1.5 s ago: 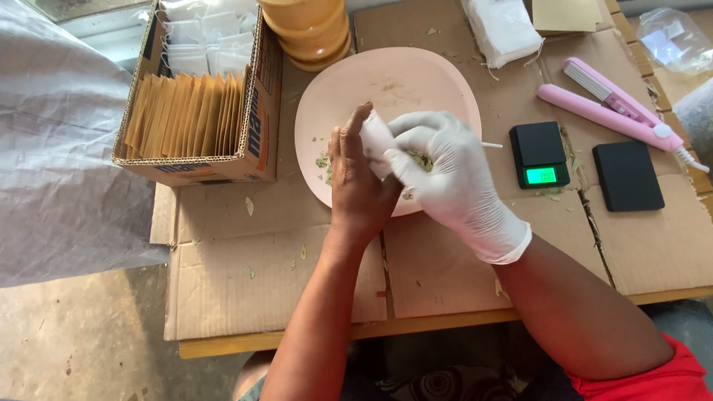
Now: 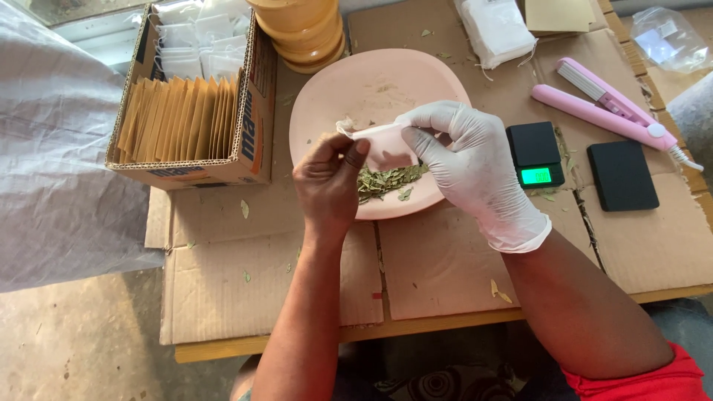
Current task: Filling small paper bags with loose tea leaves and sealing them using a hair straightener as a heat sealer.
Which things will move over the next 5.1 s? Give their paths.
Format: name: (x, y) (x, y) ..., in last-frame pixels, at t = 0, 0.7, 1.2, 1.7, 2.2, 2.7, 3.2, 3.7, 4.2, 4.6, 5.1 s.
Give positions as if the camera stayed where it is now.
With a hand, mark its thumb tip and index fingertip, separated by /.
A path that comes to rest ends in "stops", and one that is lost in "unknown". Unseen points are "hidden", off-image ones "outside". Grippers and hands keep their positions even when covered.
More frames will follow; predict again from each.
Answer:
small white drawstring tea bag with leaves: (385, 147) (381, 147) (402, 128) (532, 124) (556, 125) (544, 132) stops
left hand: (364, 144)/(364, 142) (364, 143)/(364, 138) (358, 136)/(358, 129) (343, 140)/(343, 127) (350, 142)/(350, 132) stops
right hand: (399, 127)/(395, 131) (394, 129)/(391, 133) (423, 109)/(419, 104) (560, 108)/(549, 120) (572, 106)/(560, 111) (567, 116)/(550, 116) (573, 113)/(550, 105) (605, 88)/(586, 104) (607, 79)/(584, 100) (600, 76)/(577, 91) (606, 80)/(583, 99)

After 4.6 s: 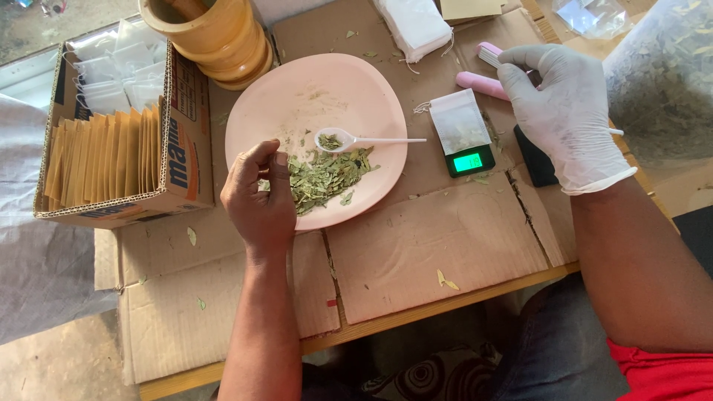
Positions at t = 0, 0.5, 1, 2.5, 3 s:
right hand: (500, 59)/(483, 77) (505, 63)/(488, 84) (506, 62)/(488, 86) (474, 93)/(461, 81) (473, 92)/(458, 78)

